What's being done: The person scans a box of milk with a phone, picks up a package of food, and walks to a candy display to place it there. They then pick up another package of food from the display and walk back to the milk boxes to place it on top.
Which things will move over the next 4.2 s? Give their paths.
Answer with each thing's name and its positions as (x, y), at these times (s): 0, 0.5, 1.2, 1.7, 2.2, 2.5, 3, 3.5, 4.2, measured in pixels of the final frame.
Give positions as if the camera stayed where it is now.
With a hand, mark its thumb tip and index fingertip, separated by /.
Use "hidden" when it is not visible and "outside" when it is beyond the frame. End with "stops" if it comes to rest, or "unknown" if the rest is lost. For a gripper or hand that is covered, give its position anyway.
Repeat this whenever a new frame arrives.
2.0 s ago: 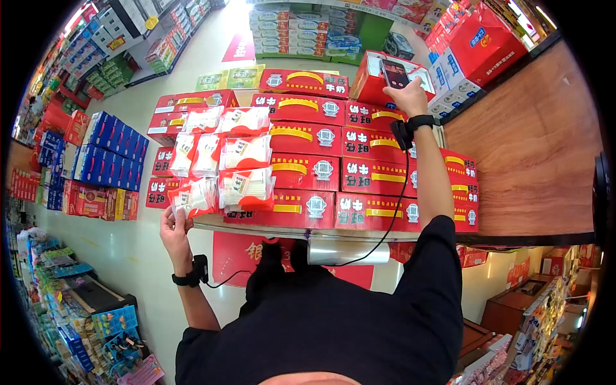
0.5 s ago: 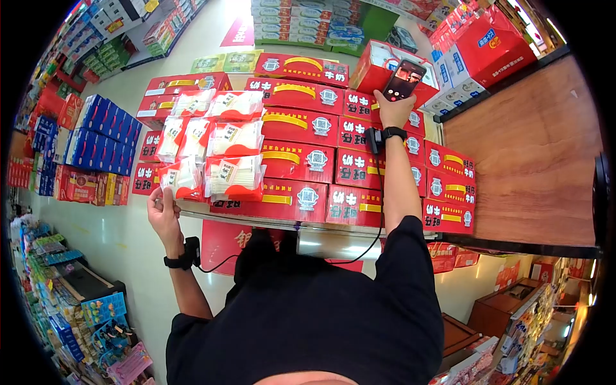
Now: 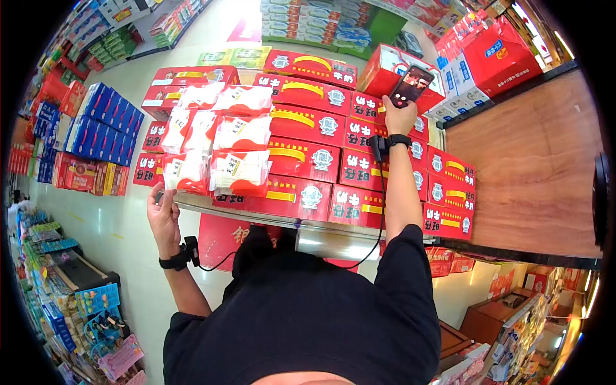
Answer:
left hand: (167, 186)/(162, 180) (171, 189)/(163, 180) (168, 204)/(164, 193) (217, 352)/(221, 343) outside outside outside outside outside
right hand: (385, 94)/(406, 99) (389, 96)/(409, 102) (335, 251)/(370, 241) outside unknown

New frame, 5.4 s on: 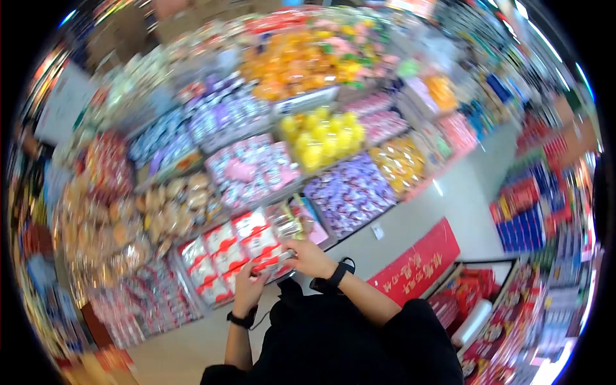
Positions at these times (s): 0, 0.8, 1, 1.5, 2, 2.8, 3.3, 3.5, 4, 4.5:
red and white snack packet: (270, 262) (462, 262) (474, 256) (503, 236) (523, 234) (545, 262) (548, 286) (546, 293) (545, 295) (550, 288)
left hand: (267, 272)/(261, 267) (456, 262)/(449, 266) (470, 253)/(463, 256) (499, 231)/(490, 228) (521, 228)/(516, 228) (543, 255)/(544, 254) (545, 282)/(545, 286) (543, 288)/(542, 293) (541, 297)/(541, 298) (528, 275)/(526, 278)
right hand: (286, 258)/(283, 248) (466, 258)/(464, 259) (474, 261)/(471, 265) (504, 243)/(503, 247) (522, 240)/(519, 244) (543, 268)/(540, 267) (545, 287)/(542, 286) (544, 292)/(541, 291) (540, 286)/(536, 289) (522, 268)/(517, 272)

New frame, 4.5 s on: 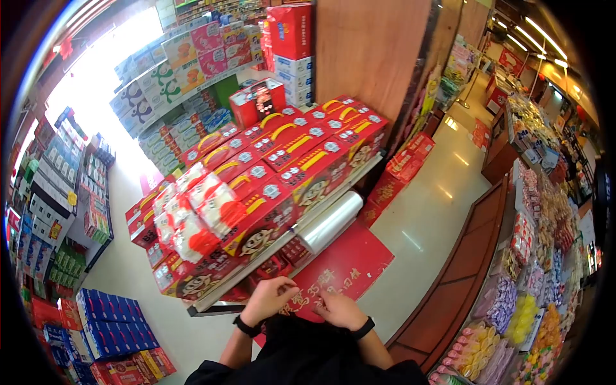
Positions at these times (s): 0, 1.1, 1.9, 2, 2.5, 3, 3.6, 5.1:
red and white snack packet: hidden hidden (520, 242) (520, 242) (520, 242) (515, 236) (526, 233) (458, 289)
left hand: (297, 288)/(294, 283) (463, 231)/(460, 230) (510, 224)/(509, 225) (517, 224)/(516, 225) (525, 228)/(523, 227) (521, 229)/(522, 227) (529, 230)/(527, 230) unknown
right hand: (314, 305)/(321, 297) (468, 243)/(471, 246) (516, 227)/(515, 230) (521, 228)/(520, 230) (527, 234)/(527, 238) (520, 235)/(518, 242) (532, 232)/(529, 239) (460, 287)/(452, 287)

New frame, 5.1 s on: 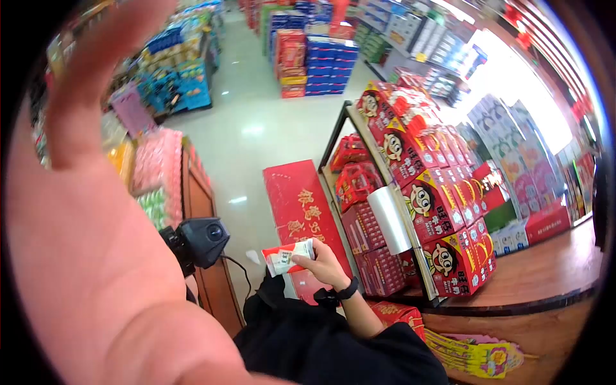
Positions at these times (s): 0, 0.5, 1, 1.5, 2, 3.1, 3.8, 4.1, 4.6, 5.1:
red and white snack packet: (289, 257) (312, 179) (338, 122) (387, 100) (407, 84) (420, 83) hidden hidden hidden hidden
right hand: (294, 252)/(299, 247) (319, 177)/(322, 175) (350, 129)/(350, 129) (389, 109)/(389, 111) (403, 90)/(401, 93) (407, 112)/(412, 118) (362, 232)/(366, 257) (329, 291)/(320, 315) (321, 381)/outside outside

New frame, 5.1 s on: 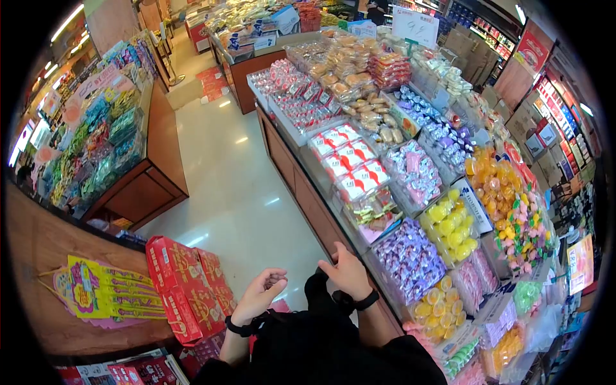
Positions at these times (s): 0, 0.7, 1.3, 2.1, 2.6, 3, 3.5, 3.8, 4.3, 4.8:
red and white snack packet: hidden hidden (336, 169) (350, 165) (363, 275) (363, 357) outside outside outside outside
left hand: (285, 280)/(286, 271) (343, 174)/(343, 172) (349, 158)/(347, 152) (360, 155)/(359, 162) (374, 274)/(365, 276) (377, 363)/(367, 362) outside outside outside unknown
right hand: (322, 261)/(336, 249) (353, 182)/(363, 178) (354, 158)/(359, 164) (359, 158)/(355, 168) (378, 283)/(367, 282) (375, 376)/(370, 366) outside outside outside unknown

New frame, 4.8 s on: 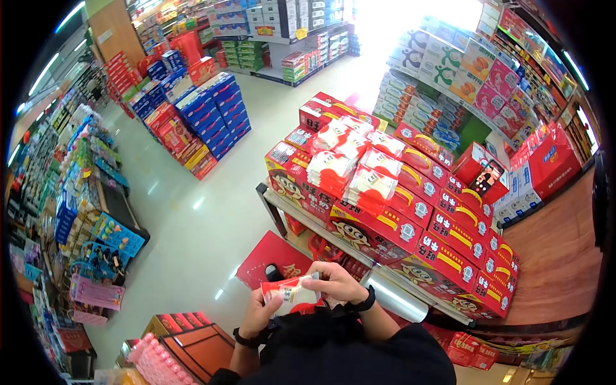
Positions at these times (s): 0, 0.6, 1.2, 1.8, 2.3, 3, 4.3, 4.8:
red and white snack packet: (292, 295) (291, 160) (331, 123) (354, 124) (354, 125) (354, 125) hidden hidden
left hand: (282, 295)/(289, 286) (278, 169)/(282, 163) (316, 123)/(324, 115) (346, 112)/(353, 110) (303, 114)/(310, 107) (255, 212)/(256, 211) outside outside
right hand: (304, 283)/(306, 285) (296, 172)/(297, 171) (316, 145)/(326, 141) (319, 153)/(324, 143) (313, 161)/(321, 155) (281, 192)/(280, 185) outside outside

